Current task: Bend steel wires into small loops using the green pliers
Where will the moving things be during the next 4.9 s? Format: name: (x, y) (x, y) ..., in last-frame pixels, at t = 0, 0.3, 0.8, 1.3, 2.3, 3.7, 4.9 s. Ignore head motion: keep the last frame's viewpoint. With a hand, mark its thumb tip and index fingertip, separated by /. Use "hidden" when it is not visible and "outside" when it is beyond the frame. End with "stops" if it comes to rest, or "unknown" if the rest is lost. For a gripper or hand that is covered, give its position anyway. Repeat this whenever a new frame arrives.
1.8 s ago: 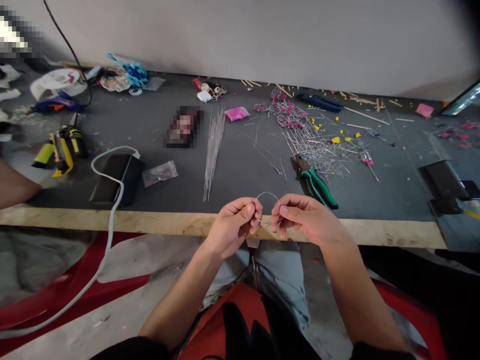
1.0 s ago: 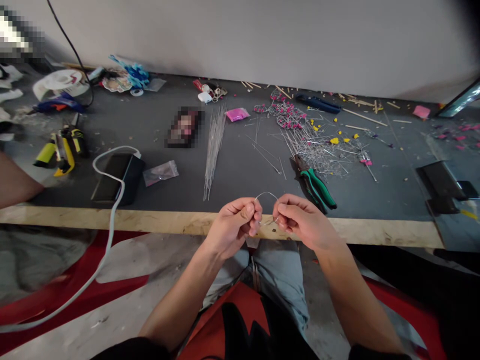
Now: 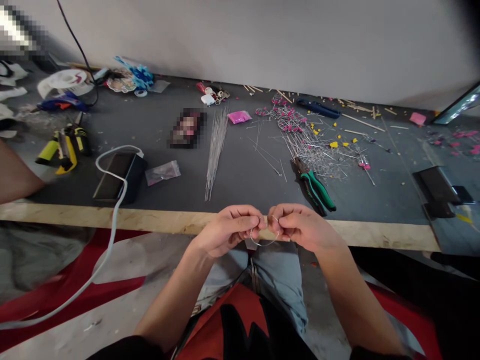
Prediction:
steel wire loop: (263, 236) (260, 248) (262, 251) (268, 243) (271, 250) (270, 216) (262, 206)
left hand: (259, 221)/(262, 226) (257, 234)/(260, 241) (258, 234)/(260, 240) (261, 229)/(262, 236) (262, 243)/(265, 241) (267, 221)/(267, 208) (245, 201)/(256, 209)
right hand: (276, 225)/(276, 230) (274, 243)/(271, 247) (275, 247)/(272, 246) (276, 234)/(277, 233) (278, 236)/(275, 236) (277, 208)/(276, 212) (276, 204)/(272, 212)

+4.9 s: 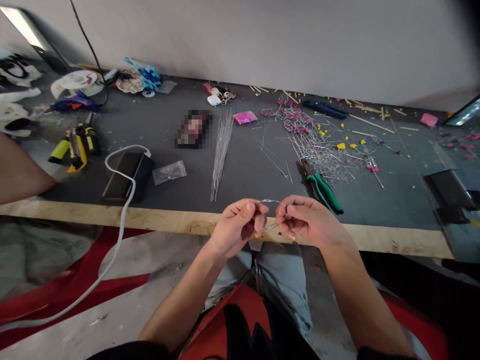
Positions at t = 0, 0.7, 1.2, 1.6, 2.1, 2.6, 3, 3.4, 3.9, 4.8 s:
steel wire loop: (271, 208) (270, 212) (272, 213) (276, 218) (273, 206) (275, 216) (273, 230) (274, 239) (275, 248) (273, 246)
left hand: (254, 204)/(265, 212) (252, 204)/(264, 215) (255, 207)/(266, 215) (267, 208)/(270, 218) (263, 203)/(269, 212) (268, 211)/(267, 225) (272, 229)/(270, 240) (272, 238)/(272, 248) (275, 248)/(273, 259) (273, 248)/(269, 259)
right hand: (286, 207)/(281, 215) (282, 216)/(276, 224) (284, 213)/(279, 219) (284, 207)/(280, 213) (284, 204)/(277, 205) (280, 208)/(280, 215) (278, 227)/(278, 233) (282, 242)/(281, 246) (287, 254)/(280, 257) (285, 253)/(279, 256)

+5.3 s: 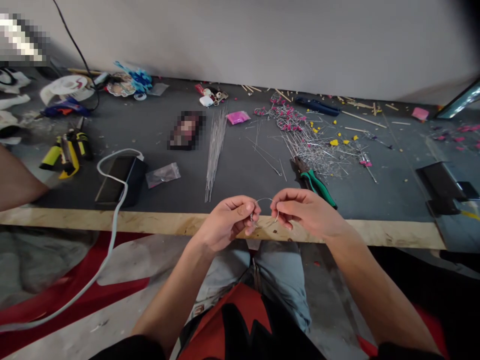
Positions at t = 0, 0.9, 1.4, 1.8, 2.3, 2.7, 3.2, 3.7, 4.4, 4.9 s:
steel wire loop: (265, 210) (263, 207) (255, 187) (247, 171) stops
green-handled pliers: (311, 181) (311, 181) (311, 181) (311, 181) (311, 181) (312, 180) (320, 189) (290, 218) (276, 221) (275, 220)
long straight steel wire: hidden hidden hidden hidden hidden hidden (235, 155) (282, 186) (282, 186) (279, 183)
left hand: (254, 204)/(257, 213) (252, 203)/(255, 211) (249, 181)/(250, 185) (241, 161)/(240, 163) (213, 166)/(212, 161) (211, 165)/(211, 162) (220, 170)/(222, 170) (257, 194)/(263, 196) (261, 204)/(259, 195) (251, 199)/(252, 195)
right hand: (275, 206)/(272, 209) (273, 203)/(269, 206) (291, 192)/(286, 190) (326, 200)/(323, 196) (307, 198)/(313, 190) (310, 195)/(315, 187) (318, 192)/(316, 192) (301, 238)/(286, 218) (286, 243)/(279, 234) (281, 242)/(271, 219)

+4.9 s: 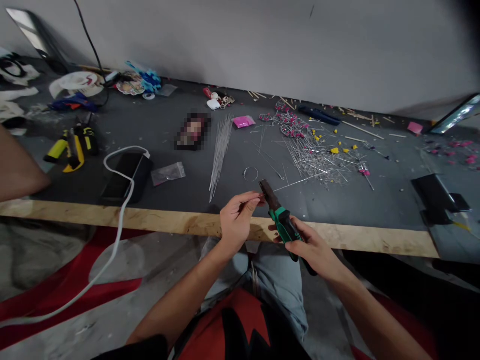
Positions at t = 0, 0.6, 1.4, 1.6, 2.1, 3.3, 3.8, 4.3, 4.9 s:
green-handled pliers: (284, 221) (282, 224) (284, 218) (289, 218) (314, 204) stops
long straight steel wire: (284, 187) (293, 192) (289, 191) (290, 190) (272, 172) hidden hidden hidden hidden
short steel wire piece: hidden hidden hidden hidden hidden (254, 178) (243, 142) (248, 150) (247, 150)
left hand: (257, 201)/(258, 197) (254, 201)/(254, 200) (257, 199)/(258, 200) (257, 193)/(257, 194) (235, 184)/(234, 185) (264, 187)/(266, 189) (244, 151)/(246, 153) (249, 157)/(250, 159) (249, 159)/(249, 162)
right hand: (285, 244)/(275, 221) (284, 245)/(273, 230) (283, 236)/(275, 227) (288, 236)/(279, 220) (313, 217)/(315, 217) (319, 170)/(313, 173) (284, 170)/(286, 162) (257, 172)/(257, 169) (258, 168)/(258, 169)

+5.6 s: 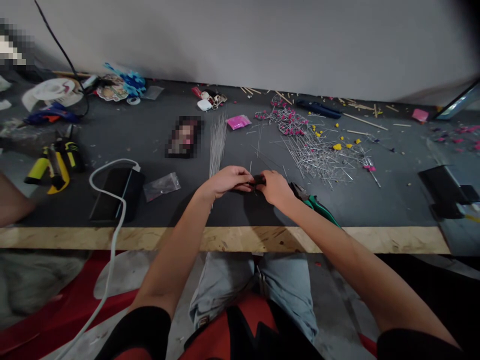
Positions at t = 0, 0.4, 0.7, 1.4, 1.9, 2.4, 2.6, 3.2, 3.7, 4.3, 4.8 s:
steel wire loop: (257, 186) (262, 184) (265, 184) (260, 172) (265, 169) (267, 168) (267, 171) (268, 173) (269, 176) (269, 177) (268, 180)
short steel wire piece: (251, 169) hidden hidden hidden hidden (273, 166) (271, 168) (269, 173) (269, 175) (267, 180) (265, 183)
left hand: (255, 178)/(252, 181) (258, 178)/(257, 179) (259, 176)/(260, 176) (261, 173)/(261, 179) (265, 179)/(266, 165) (267, 178)/(263, 164) (268, 181)/(265, 167) (268, 184)/(268, 171) (270, 185)/(267, 174) (269, 181)/(268, 176) (267, 176)/(265, 178)
right hand: (258, 186)/(259, 178) (262, 183)/(264, 177) (264, 177)/(265, 179) (264, 166)/(262, 160) (272, 162)/(269, 159) (276, 160)/(274, 156) (274, 161)/(271, 157) (272, 162)/(268, 158) (270, 164)/(266, 161) (270, 165)/(265, 162) (267, 167)/(263, 164)

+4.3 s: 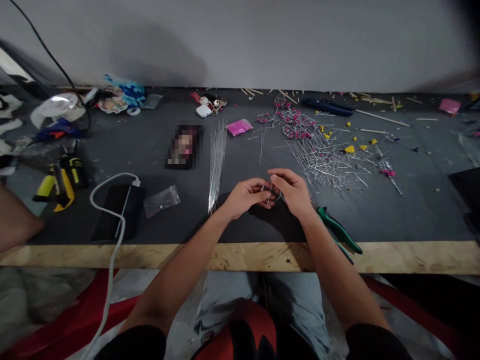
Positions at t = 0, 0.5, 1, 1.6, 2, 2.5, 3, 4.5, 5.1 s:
left hand: (272, 195)/(272, 188) (270, 189)/(268, 190) (268, 188)/(266, 186) (269, 191)/(265, 187) (269, 192)/(263, 188) (269, 191)/(265, 187) (269, 192)/(268, 185) (267, 186)/(267, 185) (269, 187)/(269, 183)

